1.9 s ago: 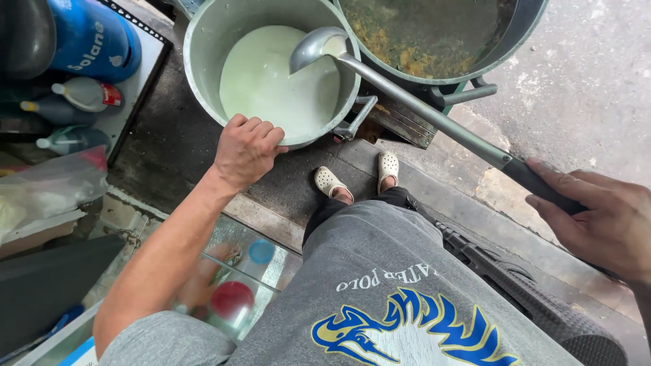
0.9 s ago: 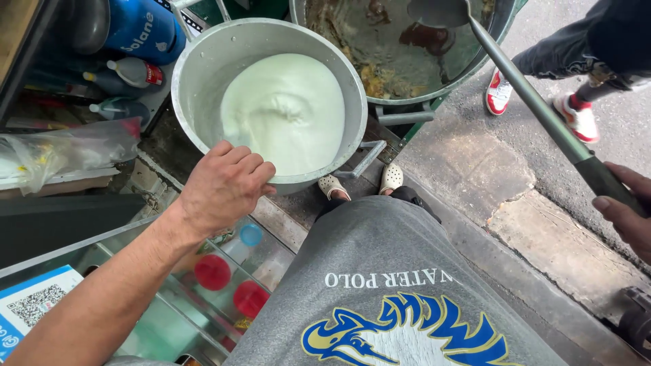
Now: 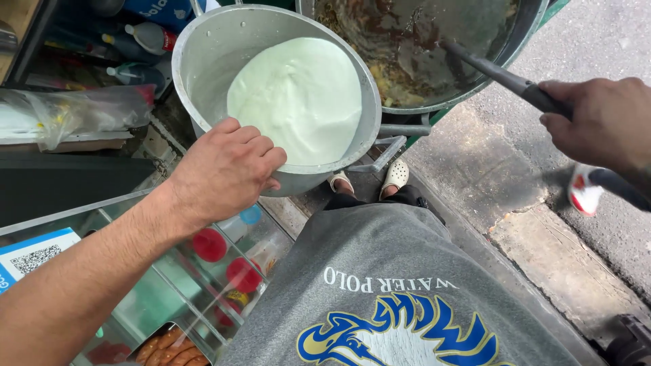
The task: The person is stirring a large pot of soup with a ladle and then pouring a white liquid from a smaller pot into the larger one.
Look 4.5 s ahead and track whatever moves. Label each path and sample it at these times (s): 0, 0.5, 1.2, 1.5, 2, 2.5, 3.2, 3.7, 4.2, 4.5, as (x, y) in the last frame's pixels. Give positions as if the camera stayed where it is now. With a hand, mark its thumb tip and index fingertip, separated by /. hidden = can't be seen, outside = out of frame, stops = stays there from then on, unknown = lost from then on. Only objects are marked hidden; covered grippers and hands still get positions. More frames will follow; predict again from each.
small aluminum pot: (277, 94) (279, 85) (279, 78) (279, 77) (278, 70) (274, 71) (254, 77) (227, 81) (207, 80) (208, 83)
long metal ladle with black grip: (493, 71) (472, 13) (452, 72) (467, 80) (429, 52) (424, 42) (455, 84) (408, 31) (391, 48) (401, 93)
left hand: (276, 181)/(261, 168) (281, 168)/(268, 154) (279, 172)/(268, 143) (279, 169)/(266, 139) (288, 161)/(270, 123) (288, 159)/(267, 119) (297, 169)/(238, 154) (268, 167)/(226, 153) (243, 166)/(212, 142) (241, 165)/(210, 141)
right hand: (544, 116)/(540, 92) (497, 56)/(500, 62) (500, 104)/(480, 95) (528, 104)/(511, 102) (464, 79)/(454, 75) (458, 73)/(450, 80) (508, 109)/(505, 109) (433, 64)/(437, 40) (414, 88)/(413, 69) (432, 126)/(425, 101)

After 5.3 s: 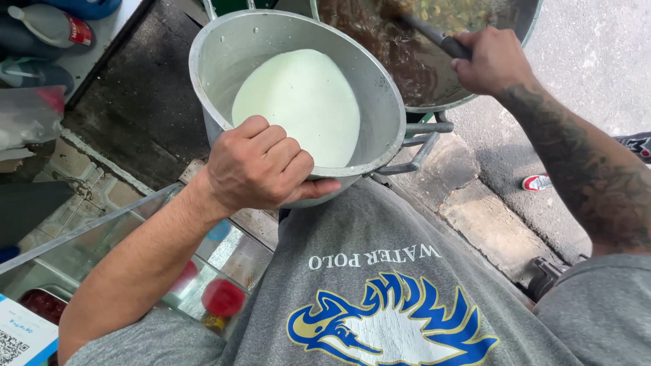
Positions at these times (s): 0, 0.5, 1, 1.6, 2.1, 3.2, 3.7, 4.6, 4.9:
small aluminum pot: (297, 99) (292, 97) (287, 101) (288, 121) (283, 128) (287, 114) (285, 109) (309, 89) (314, 88)
long metal ladle with black grip: (427, 33) (429, 46) (456, 96) (457, 26) (450, 91) (464, 28) (457, 96) (418, 41) (414, 80)
left hand: (344, 189)/(283, 174) (338, 184)/(275, 171) (334, 184)/(272, 173) (330, 197)/(271, 183) (326, 200)/(267, 186) (330, 196)/(266, 182) (331, 191)/(267, 176) (353, 172)/(284, 156) (357, 166)/(288, 149)
right hand: (453, 63)/(450, 46) (457, 84)/(452, 68) (495, 126)/(487, 114) (473, 72)/(473, 66) (480, 122)/(469, 107) (496, 80)/(497, 57) (497, 125)/(486, 120) (439, 81)/(435, 74) (450, 113)/(437, 113)

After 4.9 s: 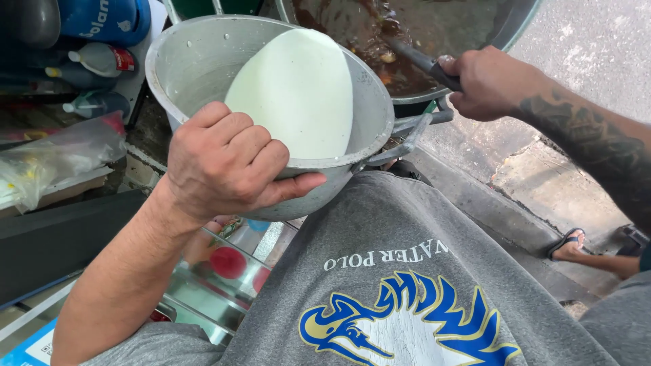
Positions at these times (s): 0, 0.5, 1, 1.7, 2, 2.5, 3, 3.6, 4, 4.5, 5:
small aluminum pot: (270, 107) (274, 101) (279, 98) (285, 84) (286, 85) (291, 88) (288, 89) (261, 98) (244, 106) (241, 111) (238, 109)
long metal ladle with black grip: (415, 57) (451, 75) (419, 34) (413, 41) (445, 74) (437, 70) (452, 28) (417, 54) (462, 71) (415, 45) (479, 21)
left hand: (328, 179)/(254, 172) (335, 173)/(258, 159) (341, 169)/(261, 149) (344, 155)/(264, 123) (343, 151)/(262, 119) (345, 152)/(268, 117) (346, 153)/(265, 117) (314, 186)/(239, 174) (295, 203)/(227, 196) (292, 213)/(227, 209) (293, 208)/(226, 202)
right hand: (460, 89)/(447, 89) (504, 102)/(482, 90) (452, 68)/(455, 70) (449, 80)/(443, 80) (498, 105)/(494, 110) (479, 97)/(472, 98) (446, 51)/(450, 39) (450, 84)/(450, 91) (520, 97)/(507, 80) (454, 81)/(448, 65) (483, 43)/(480, 31)

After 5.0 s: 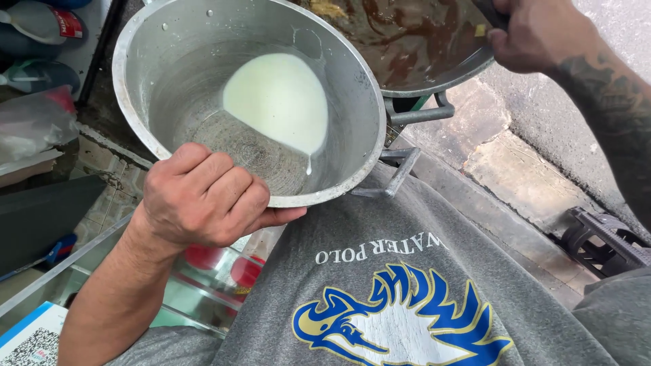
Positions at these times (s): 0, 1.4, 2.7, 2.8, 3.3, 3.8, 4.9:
small aluminum pot: (249, 100) (241, 102) (215, 109) (211, 111) (214, 97) (218, 116) (237, 95)
long metal ladle with black grip: (488, 10) outside (418, 3) (416, 8) (420, 49) (437, 72) (392, 22)
left hand: (311, 211)/(236, 205) (311, 205)/(237, 198) (296, 189)/(211, 177) (291, 189)/(203, 179) (292, 173)/(192, 160) (284, 169)/(199, 162) (283, 133)/(190, 105)
right hand: (490, 34)/(487, 20) (523, 38)/(515, 6) (436, 37)/(436, 27) (432, 43)/(427, 34) (481, 73)/(460, 68) (497, 90)/(481, 69) (436, 72)/(429, 66)

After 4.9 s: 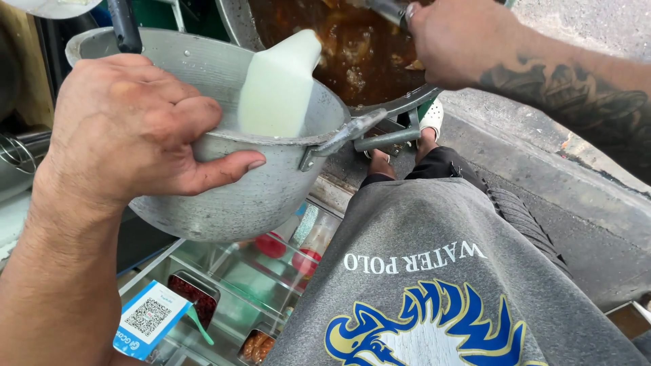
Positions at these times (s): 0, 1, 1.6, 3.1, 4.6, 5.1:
small aluminum pot: (214, 127) (212, 132) (207, 135) (238, 199) (262, 74) (263, 12)
long metal ladle with black grip: (387, 8) (429, 64) hidden outside hidden hidden
left hand: (264, 156)/(172, 144) (258, 148)/(163, 133) (257, 162)/(168, 156) (244, 188)/(225, 212) (271, 85)/(276, 86) (272, 21)/(275, 20)
right hand: (442, 56)/(435, 49) (506, 83)/(518, 99) (434, 49)/(434, 47) (490, 1)/outside unknown

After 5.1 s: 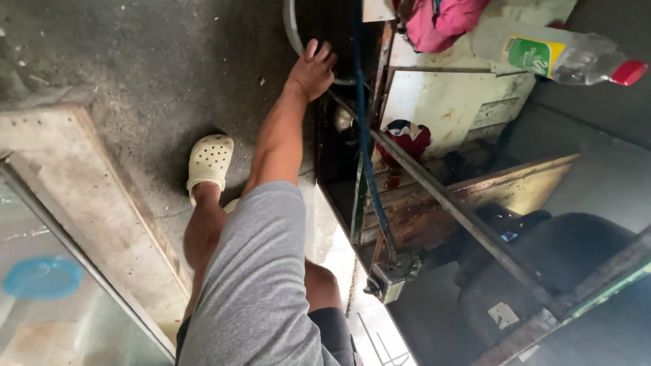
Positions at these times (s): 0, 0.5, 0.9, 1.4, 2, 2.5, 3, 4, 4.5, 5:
left hand: (329, 69)/(329, 68) (258, 142)/(239, 130) (132, 246)/(113, 238) (231, 258)/(225, 245) (287, 311)/(277, 298) (276, 341)/(268, 323) (262, 325)/(254, 310) (211, 308)/(202, 294) (168, 284)/(162, 275) (232, 298)/(220, 282)

